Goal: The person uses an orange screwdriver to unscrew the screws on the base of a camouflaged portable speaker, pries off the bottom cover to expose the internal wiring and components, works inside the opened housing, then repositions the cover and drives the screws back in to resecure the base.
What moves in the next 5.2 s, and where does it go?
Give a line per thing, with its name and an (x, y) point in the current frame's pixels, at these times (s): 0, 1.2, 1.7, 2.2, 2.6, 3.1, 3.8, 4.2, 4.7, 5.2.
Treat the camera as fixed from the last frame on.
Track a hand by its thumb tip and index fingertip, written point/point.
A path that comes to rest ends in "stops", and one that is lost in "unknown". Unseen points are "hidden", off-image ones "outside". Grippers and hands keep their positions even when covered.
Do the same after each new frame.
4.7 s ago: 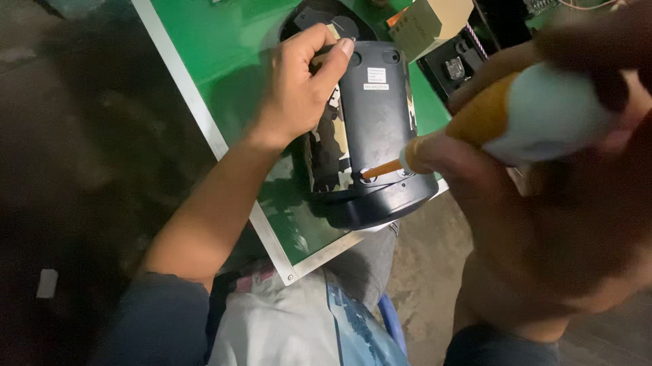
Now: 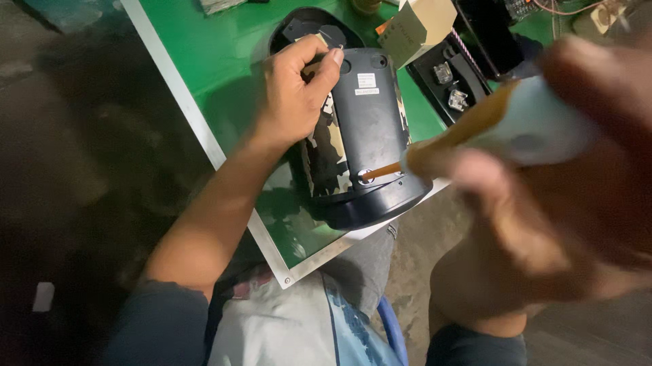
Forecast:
orange and white screwdriver: (479, 130) (464, 150) (469, 147) (477, 195) (453, 176) (488, 145) (567, 120) (563, 118) (593, 130) (448, 156)
camouflage portable speaker: (361, 134) (360, 133) (359, 131) (347, 133) (333, 118) (359, 130) (355, 141) stops
small black screw: hidden hidden hidden hidden hidden hidden (386, 162) (389, 150) hidden hidden
left hand: (339, 53)/(327, 71) (339, 52)/(329, 67) (345, 47)/(335, 60) (363, 195)/(374, 175) (360, 180)/(368, 174) (350, 168)/(378, 156) (370, 168)/(373, 148) (374, 163)/(369, 140) (379, 158)/(385, 149) (443, 85)/(448, 85)
right hand: (455, 130)/(539, 69) (464, 141)/(550, 75) (483, 146)/(572, 85) (436, 204)/(531, 132) (421, 198)/(477, 126) (503, 152)/(576, 79) (625, 127)/outside (628, 136)/outside outside (470, 184)/(486, 191)

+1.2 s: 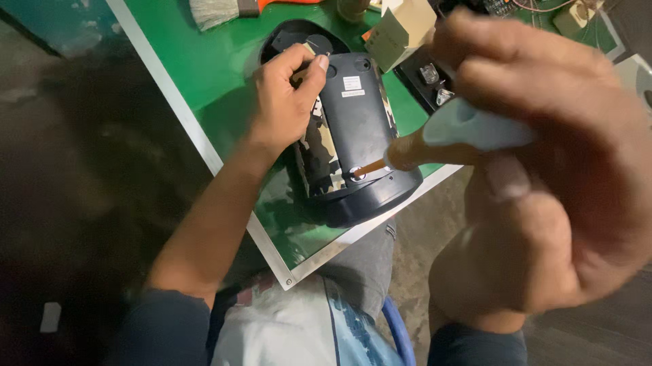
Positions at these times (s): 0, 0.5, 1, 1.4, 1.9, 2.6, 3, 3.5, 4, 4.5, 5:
orange and white screwdriver: (433, 142) (437, 139) (434, 180) (410, 164) (446, 134) (534, 110) (534, 109) (571, 120) (438, 155) (431, 157) (421, 162)
camouflage portable speaker: (351, 136) (350, 135) (335, 137) (321, 122) (347, 133) (344, 144) stops
left hand: (324, 60)/(315, 75) (328, 54)/(320, 67) (351, 195)/(359, 174) (347, 180)/(355, 174) (338, 169)/(363, 156) (357, 168)/(357, 148) (361, 163)/(353, 141) (364, 158)/(369, 149) (428, 85)/(433, 86) (438, 90)/(437, 93) (461, 79)/(468, 69)
right hand: (433, 134)/(502, 67) (451, 138)/(524, 75) (402, 192)/(473, 118) (387, 188)/(420, 114) (461, 141)/(517, 68) (588, 113)/outside (596, 123)/outside (634, 154)/outside (462, 181)/(479, 187) (454, 183)/(472, 189) (447, 184)/(463, 180)

